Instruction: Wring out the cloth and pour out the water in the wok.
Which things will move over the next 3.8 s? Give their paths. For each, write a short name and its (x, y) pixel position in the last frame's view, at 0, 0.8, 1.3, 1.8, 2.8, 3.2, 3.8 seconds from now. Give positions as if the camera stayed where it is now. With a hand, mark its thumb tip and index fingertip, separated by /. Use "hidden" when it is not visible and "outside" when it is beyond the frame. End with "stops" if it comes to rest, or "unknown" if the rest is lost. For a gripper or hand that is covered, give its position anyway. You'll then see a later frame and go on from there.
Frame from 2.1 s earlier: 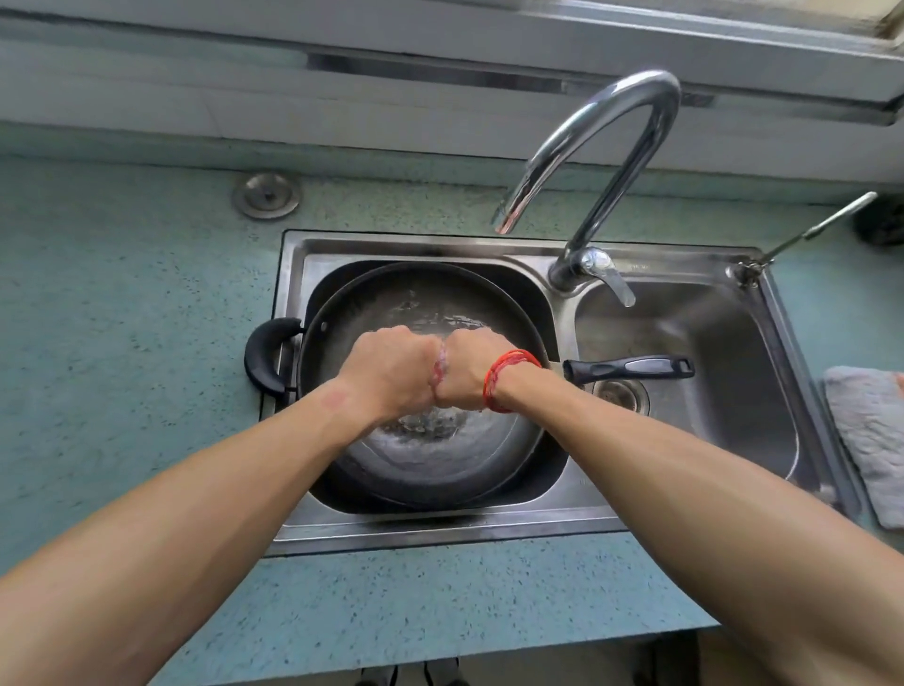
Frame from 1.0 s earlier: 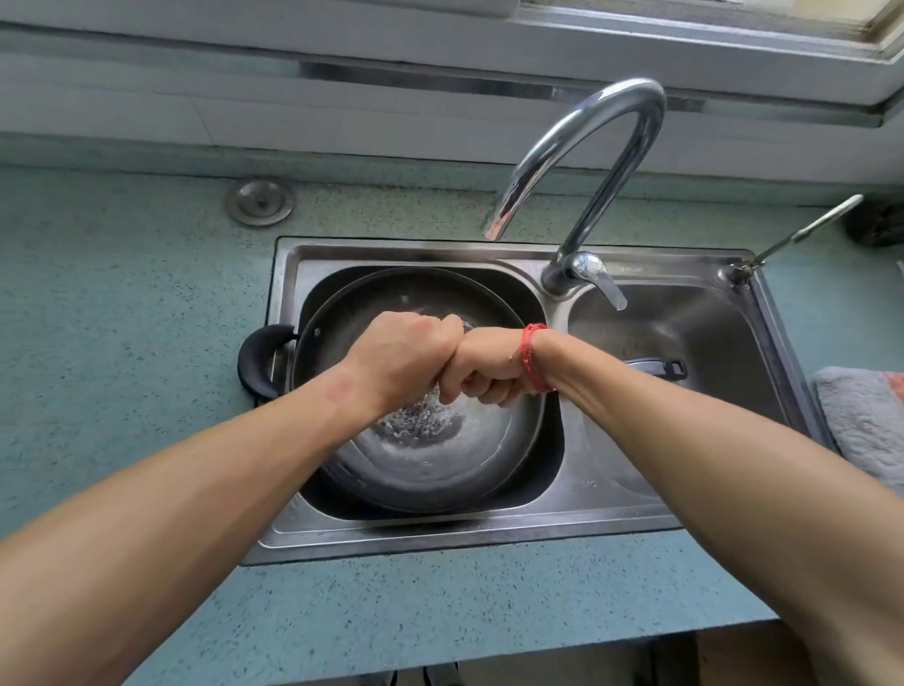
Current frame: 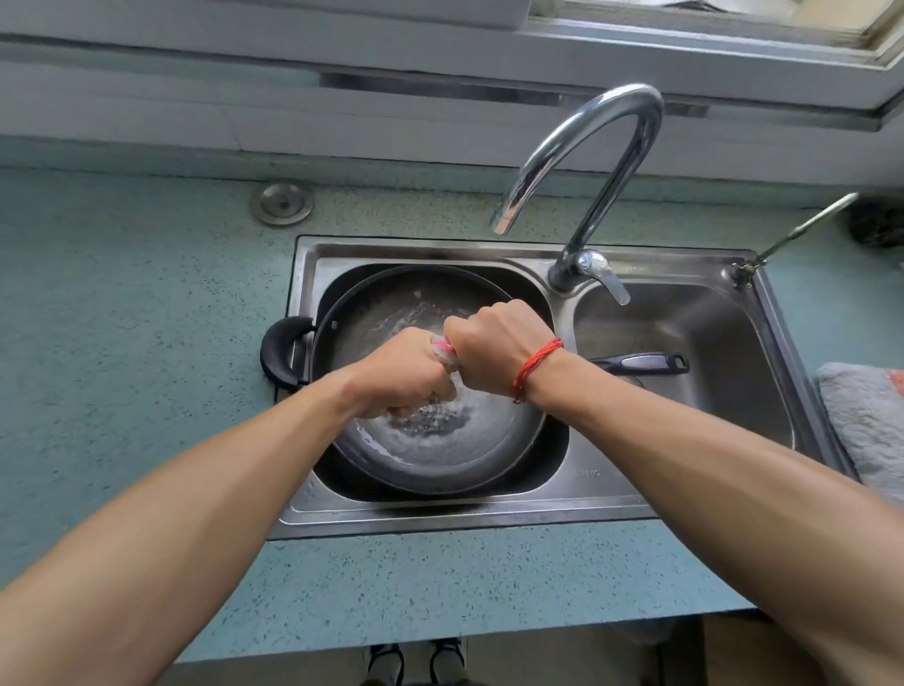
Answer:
pink and white dishcloth: (445, 352) (452, 325) (441, 311) (472, 302) (456, 352) (455, 353) (436, 365)
left hand: (438, 399)/(434, 376) (437, 362)/(425, 327) (417, 349)/(418, 313) (388, 356)/(395, 322) (382, 295)/(422, 290) (399, 299)/(406, 295) (369, 320)/(371, 296)
right hand: (473, 358)/(481, 353) (466, 345)/(485, 314) (426, 352)/(466, 343) (519, 242)/(494, 246) (515, 327)/(517, 348) (524, 301)/(501, 310) (515, 375)/(516, 334)

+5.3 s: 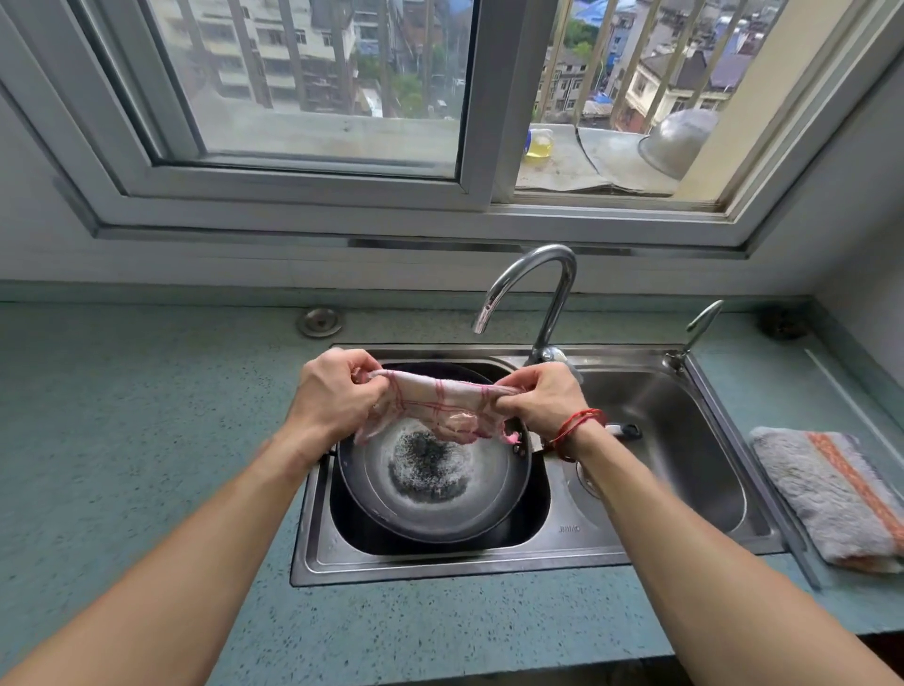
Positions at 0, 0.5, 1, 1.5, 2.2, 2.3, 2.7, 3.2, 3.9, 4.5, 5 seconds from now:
pink and white dishcloth: (441, 405) (421, 414) (391, 431) (307, 439) (298, 456) (304, 455) (302, 438) (298, 416) (286, 414) stops
dark metal wok with black handles: (435, 453) (435, 453) (435, 453) (434, 445) (433, 451) (433, 450) (435, 430) (435, 381) (429, 350) (423, 343) (427, 343)
left hand: (383, 376)/(384, 379) (391, 366)/(389, 388) (377, 423)/(379, 415) (328, 393)/(314, 405) (314, 433)/(306, 433) (312, 431)/(308, 431) (310, 411)/(305, 415) (303, 387)/(292, 387) (300, 375)/(288, 363) (298, 379)/(281, 369) (298, 382)/(285, 373)
right hand: (498, 414)/(489, 395) (446, 385)/(457, 391) (430, 375)/(413, 397) (567, 419)/(565, 423) (567, 429)/(572, 435) (567, 430)/(577, 437) (574, 413)/(584, 421) (581, 378)/(586, 380) (580, 362)/(581, 363) (570, 357)/(571, 354) (574, 362)/(574, 356)

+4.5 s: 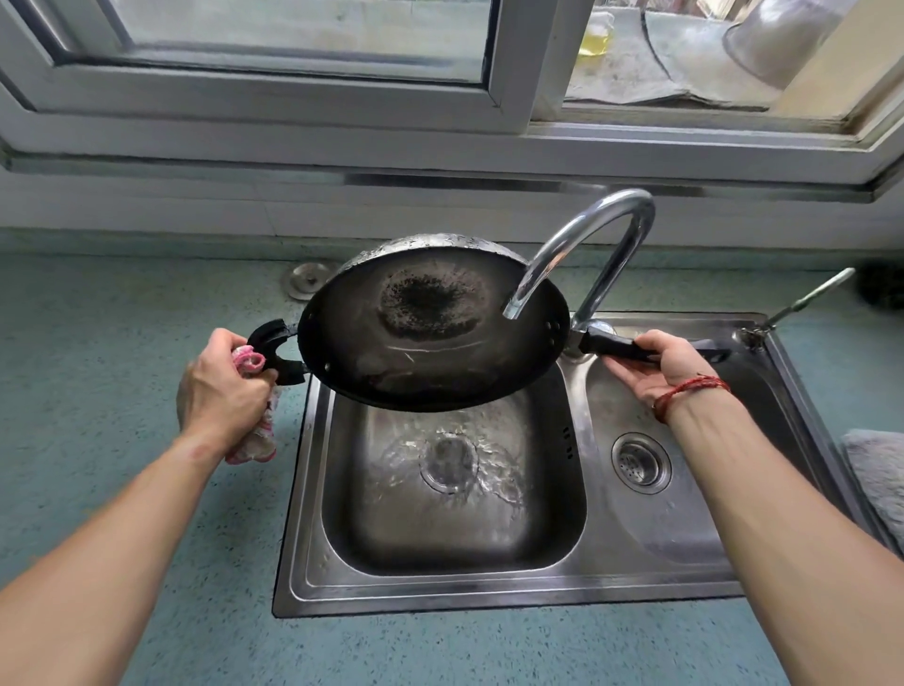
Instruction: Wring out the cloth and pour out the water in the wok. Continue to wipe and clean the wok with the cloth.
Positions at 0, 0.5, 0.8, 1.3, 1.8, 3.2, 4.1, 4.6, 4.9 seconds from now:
pink and white dishcloth: (257, 410) (262, 416) (259, 422) (268, 455) (281, 474) (424, 474) (453, 503) (442, 459) (434, 462)
dark metal wok with black handles: (434, 322) (438, 322) (435, 328) (442, 397) (447, 448) (444, 456) (444, 456) (446, 447) (450, 446)
left hand: (273, 368)/(249, 355) (273, 370)/(255, 361) (267, 378)/(254, 363) (276, 405)/(267, 415) (289, 420)/(276, 445) (414, 400)/(422, 396) (444, 491)/(441, 475) (300, 410)/(303, 412) (290, 401)/(278, 396)
right hand: (628, 343)/(630, 339) (631, 349)/(634, 342) (626, 353)/(627, 347) (626, 377)/(633, 384) (621, 420)/(624, 429) (471, 391)/(454, 424) (455, 508)/(462, 479) (446, 466)/(434, 439) (442, 453)/(435, 444)

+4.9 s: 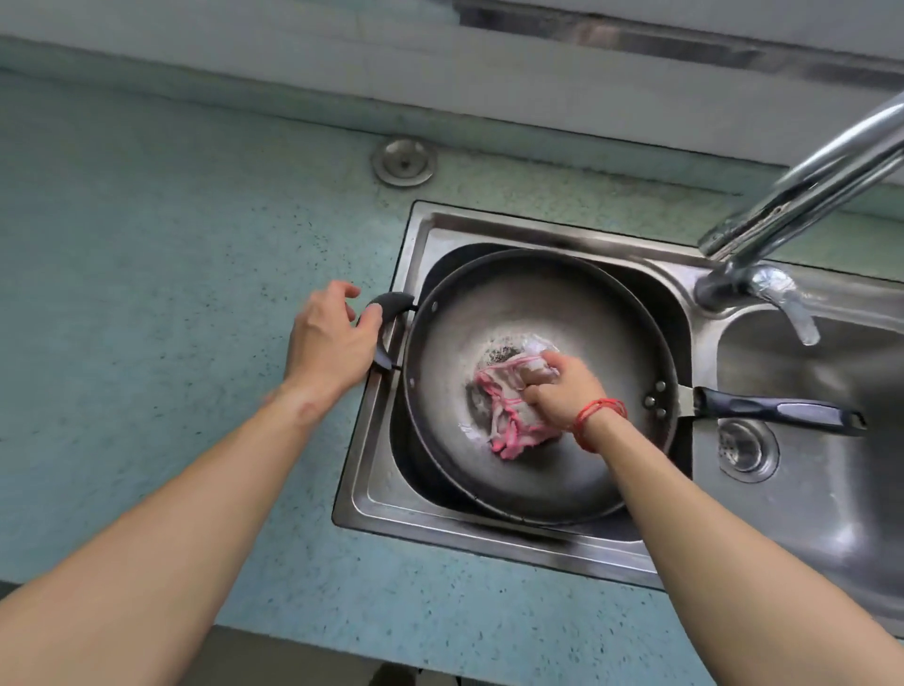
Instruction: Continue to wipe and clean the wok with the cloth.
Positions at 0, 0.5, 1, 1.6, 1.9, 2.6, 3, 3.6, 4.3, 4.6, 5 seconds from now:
pink and white dishcloth: (517, 400) (525, 373) (494, 336) (519, 438) (463, 392) (535, 440) (468, 343) (526, 458) (533, 446) (462, 408) (576, 351)
left hand: (371, 300)/(357, 293) (394, 297)/(389, 306) (393, 297)/(384, 311) stops
right hand: (528, 392)/(521, 380) (511, 412)/(518, 396) (496, 364)/(490, 352) (516, 462)/(513, 446) (462, 415)/(455, 393) (536, 465)/(534, 441) (466, 389)/(466, 349) (527, 459)/(536, 458) (527, 466)/(537, 436) (461, 407)/(458, 388) (572, 373)/(574, 348)

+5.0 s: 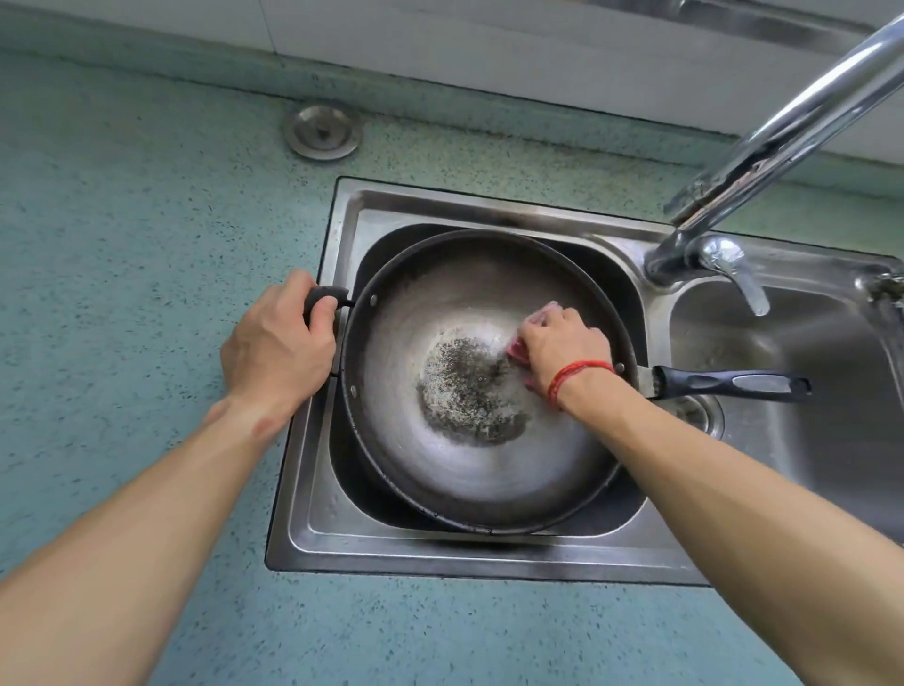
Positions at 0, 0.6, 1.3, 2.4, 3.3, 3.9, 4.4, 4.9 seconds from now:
pink and white dishcloth: (531, 337) (385, 374) (536, 492) (492, 295) (405, 456) (368, 354) (357, 406) (517, 529)
right hand: (528, 360)/(529, 333) (388, 370)/(377, 356) (518, 481)/(523, 484) (486, 292)/(502, 278) (384, 437)/(392, 442) (371, 297)/(366, 325) (332, 395)/(357, 391) (518, 548)/(508, 526)

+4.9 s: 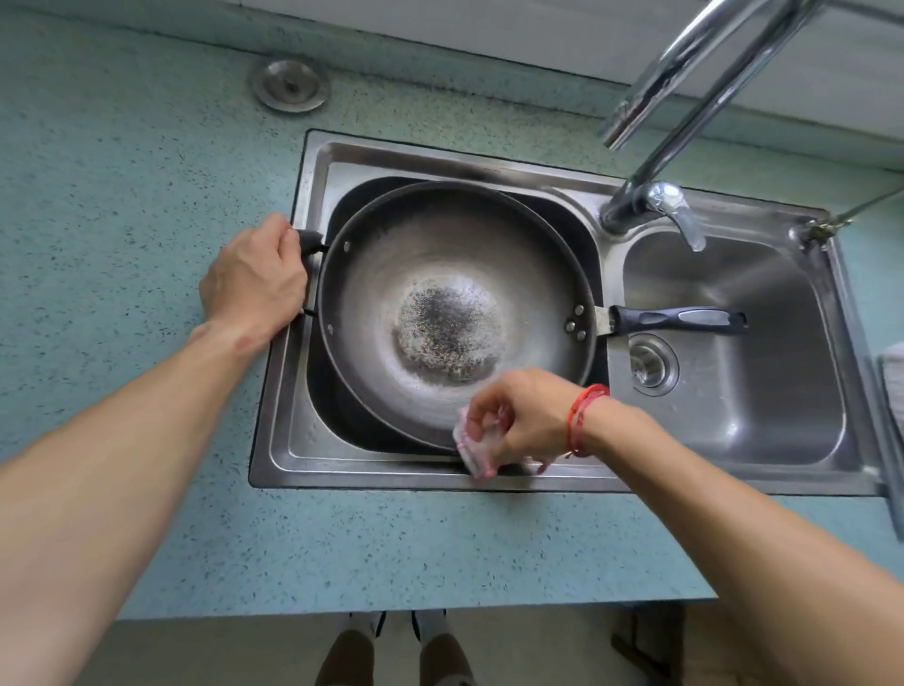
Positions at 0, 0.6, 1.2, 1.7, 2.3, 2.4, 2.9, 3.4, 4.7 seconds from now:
pink and white dishcloth: (482, 443) (569, 388) (556, 248) (432, 175) (343, 245) (344, 238) (496, 221) (561, 431) (382, 381)
right hand: (483, 459)/(474, 441) (573, 376)/(554, 373) (570, 264)/(559, 254) (451, 186)/(436, 176) (365, 242)/(351, 237) (365, 236)/(350, 235) (515, 235)/(506, 221) (524, 402)/(525, 399) (354, 356)/(363, 363)

